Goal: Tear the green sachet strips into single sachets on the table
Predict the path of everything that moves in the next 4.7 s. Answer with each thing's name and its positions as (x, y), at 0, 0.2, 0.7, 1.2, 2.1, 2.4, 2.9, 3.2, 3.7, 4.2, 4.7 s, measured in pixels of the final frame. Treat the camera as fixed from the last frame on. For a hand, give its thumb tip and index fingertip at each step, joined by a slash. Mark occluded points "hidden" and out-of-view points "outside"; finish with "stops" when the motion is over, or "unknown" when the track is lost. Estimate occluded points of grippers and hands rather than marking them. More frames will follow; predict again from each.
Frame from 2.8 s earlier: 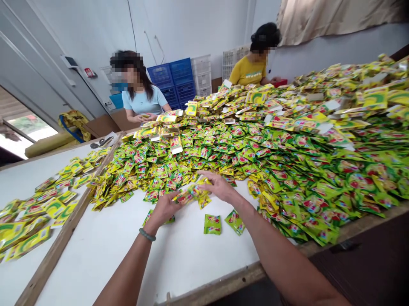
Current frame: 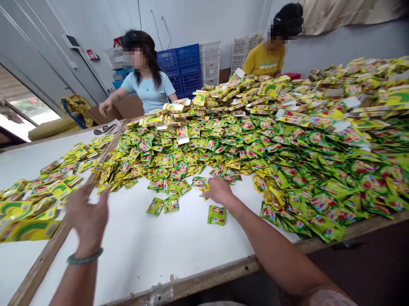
yellow printed carton: (182, 133) (182, 133) (182, 133) (182, 133) (182, 133) (182, 133) (182, 133) (182, 133) (182, 133) (182, 133) (192, 164)
small stack of yellow and green sachets: (205, 190) (204, 191) (204, 193) (203, 188) (191, 190) (187, 188) (187, 189) (187, 187) (198, 178) (203, 176) (198, 184)
right hand: (203, 192)/(209, 186) (201, 197)/(206, 189) (203, 196)/(206, 192) (199, 188)/(199, 186) (192, 189)/(193, 186) (191, 186)/(190, 180) (188, 190)/(190, 182) (187, 189)/(191, 187) (196, 183)/(197, 180) (199, 180)/(203, 181) (197, 184)/(193, 181)

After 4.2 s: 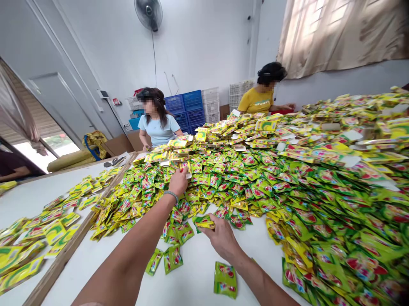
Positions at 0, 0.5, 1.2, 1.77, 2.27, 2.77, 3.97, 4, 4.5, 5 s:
yellow printed carton: (185, 169) (193, 208) (184, 250) (184, 257) (182, 257) (179, 263) outside stops
small stack of yellow and green sachets: (204, 223) (199, 233) (206, 216) (198, 227) hidden hidden hidden hidden hidden hidden
left hand: (186, 178)/(188, 168) (189, 201)/(187, 208) (185, 245)/(185, 238) (190, 249)/(190, 239) (189, 249)/(189, 238) (187, 253)/(188, 241) (110, 247)/(103, 244) (121, 244)/(116, 243) (190, 220)/(193, 216) unknown
right hand: (201, 226)/(205, 228) (199, 233)/(195, 228) (199, 222)/(200, 215) (198, 231)/(199, 227) (198, 234)/(196, 226) (196, 238)/(198, 228) (190, 245)/(177, 228) (190, 246)/(177, 232) (210, 225)/(207, 219) (210, 220)/(208, 213)

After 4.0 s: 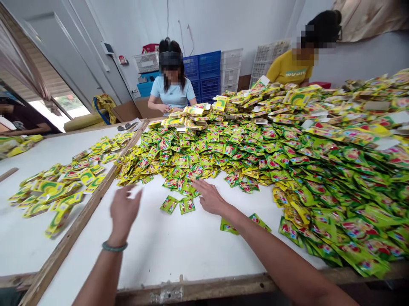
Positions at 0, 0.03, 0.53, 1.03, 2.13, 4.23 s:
left hand: (138, 189)/(131, 187) (147, 189)/(142, 188) (204, 180)/(206, 178) unknown
right hand: (202, 198)/(192, 185) (202, 199)/(191, 188) (221, 186)/(218, 181) (222, 181)/(220, 176) (213, 189)/(214, 188) (218, 178)/(217, 178)

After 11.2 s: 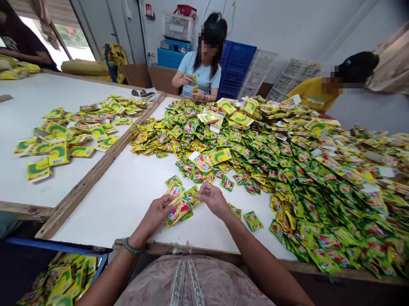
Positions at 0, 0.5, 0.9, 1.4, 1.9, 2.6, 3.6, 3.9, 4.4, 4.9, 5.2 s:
yellow printed carton: (180, 209) (177, 207) (177, 209) (175, 210) (175, 207) (59, 169) hidden hidden hidden hidden hidden
yellow printed carton: (174, 196) (174, 196) (174, 196) (174, 196) (174, 196) (174, 196) (174, 210) (174, 201) (176, 208) (177, 211) (172, 206)
yellow sachet: hidden (206, 174) (200, 184) (190, 196) hidden hidden hidden hidden hidden hidden hidden
green sachet: hidden hidden hidden hidden hidden hidden (255, 182) (229, 180) (211, 190) (195, 200) (197, 192)
left hand: (180, 204)/(181, 201) (178, 201)/(178, 193) (178, 201)/(178, 192) (176, 203)/(178, 194) (180, 203)/(179, 193) (144, 175)/(136, 171) (174, 199)/(163, 192) (174, 197)/(166, 184) (177, 209)/(177, 202) (176, 206)/(177, 201) (173, 204)/(172, 197)
right hand: (193, 194)/(200, 194) (210, 184)/(204, 178) (200, 184)/(200, 181) (189, 196)/(190, 192) (187, 200)/(184, 191) (189, 184)/(186, 180) (256, 173)/(251, 170) (230, 173)/(228, 174) (212, 184)/(216, 190) (195, 197)/(196, 195) (199, 190)/(202, 188)

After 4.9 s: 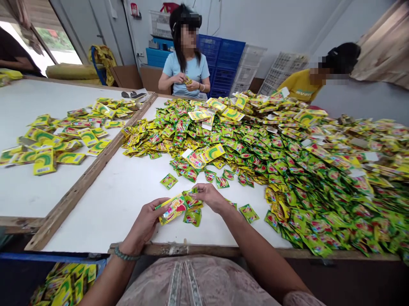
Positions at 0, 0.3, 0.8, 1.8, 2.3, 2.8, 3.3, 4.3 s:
yellow printed carton: (173, 209) (168, 205) (171, 210) (170, 213) (170, 210) (168, 210) (83, 169) (106, 180)
green sachet: (190, 197) (191, 189) (185, 193) hidden hidden hidden hidden hidden
green sachet: hidden hidden (209, 175) (209, 175) (209, 175) (209, 175) (211, 174) (200, 186)
left hand: (171, 204)/(172, 200) (168, 202)/(168, 196) (173, 208)/(175, 199) (173, 208)/(175, 199) (175, 205)/(176, 196) (176, 206)/(176, 198) (141, 169)/(139, 168) (200, 187)/(198, 181)
right hand: (190, 194)/(191, 193) (194, 187)/(197, 185) (187, 195)/(189, 196) (191, 195)/(189, 195) (183, 192)/(182, 189) (176, 204)/(172, 188) (212, 173)/(211, 171) (203, 183)/(201, 180)

